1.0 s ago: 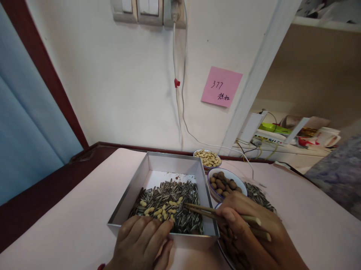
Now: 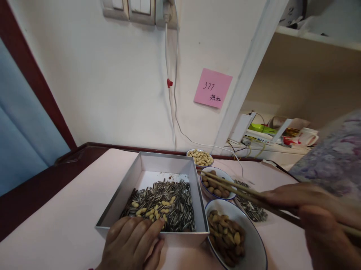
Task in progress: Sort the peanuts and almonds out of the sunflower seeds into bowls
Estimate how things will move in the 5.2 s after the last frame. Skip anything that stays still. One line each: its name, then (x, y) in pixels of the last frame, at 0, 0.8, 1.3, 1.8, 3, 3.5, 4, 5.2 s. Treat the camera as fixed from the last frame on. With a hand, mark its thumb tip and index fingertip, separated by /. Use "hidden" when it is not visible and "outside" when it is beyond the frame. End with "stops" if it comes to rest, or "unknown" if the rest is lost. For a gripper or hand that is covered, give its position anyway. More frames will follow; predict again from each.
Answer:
pair of wooden chopsticks: (268, 204) (209, 218) (242, 210) (280, 202) (218, 216) (228, 213) (239, 210) (214, 205)
right hand: (286, 208)/(265, 199) (212, 213)/(211, 233) unknown

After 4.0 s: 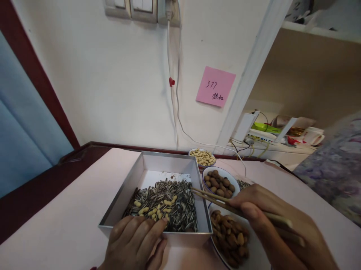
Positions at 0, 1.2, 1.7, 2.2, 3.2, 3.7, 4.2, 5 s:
pair of wooden chopsticks: (244, 211) (218, 205) (235, 207) (257, 211) (228, 210) (243, 211) (261, 212) (222, 214)
right hand: (244, 207)/(235, 218) (219, 197)/(216, 214) unknown

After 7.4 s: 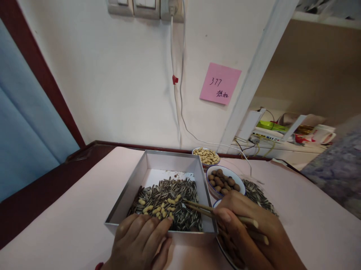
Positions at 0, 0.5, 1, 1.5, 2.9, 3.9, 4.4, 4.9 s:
pair of wooden chopsticks: (223, 216) (222, 215) (221, 213) (220, 212) (275, 211) (223, 219) (235, 216) (249, 214)

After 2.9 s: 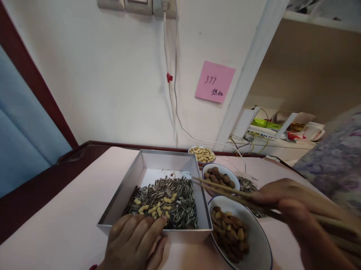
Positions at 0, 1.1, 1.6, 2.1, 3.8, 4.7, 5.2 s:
pair of wooden chopsticks: (265, 206) (215, 216) (228, 213) (241, 210) (259, 209) (209, 211) (227, 210)
right hand: (282, 203)/(263, 199) (215, 206)/(217, 230) unknown

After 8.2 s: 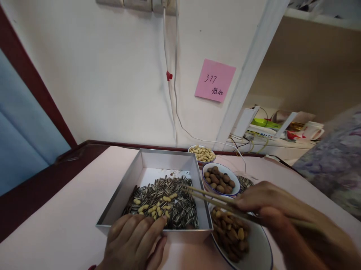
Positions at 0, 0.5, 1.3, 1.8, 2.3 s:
pair of wooden chopsticks: (245, 210) (210, 207) (247, 173) (220, 204) (198, 202)
pale shelled peanut: (173, 196) (172, 197) (208, 151) hidden hidden
right hand: (260, 210)/(243, 211) (210, 205)/(206, 218) (250, 171)/(240, 171) (228, 196)/(217, 206) (199, 193)/(198, 211)

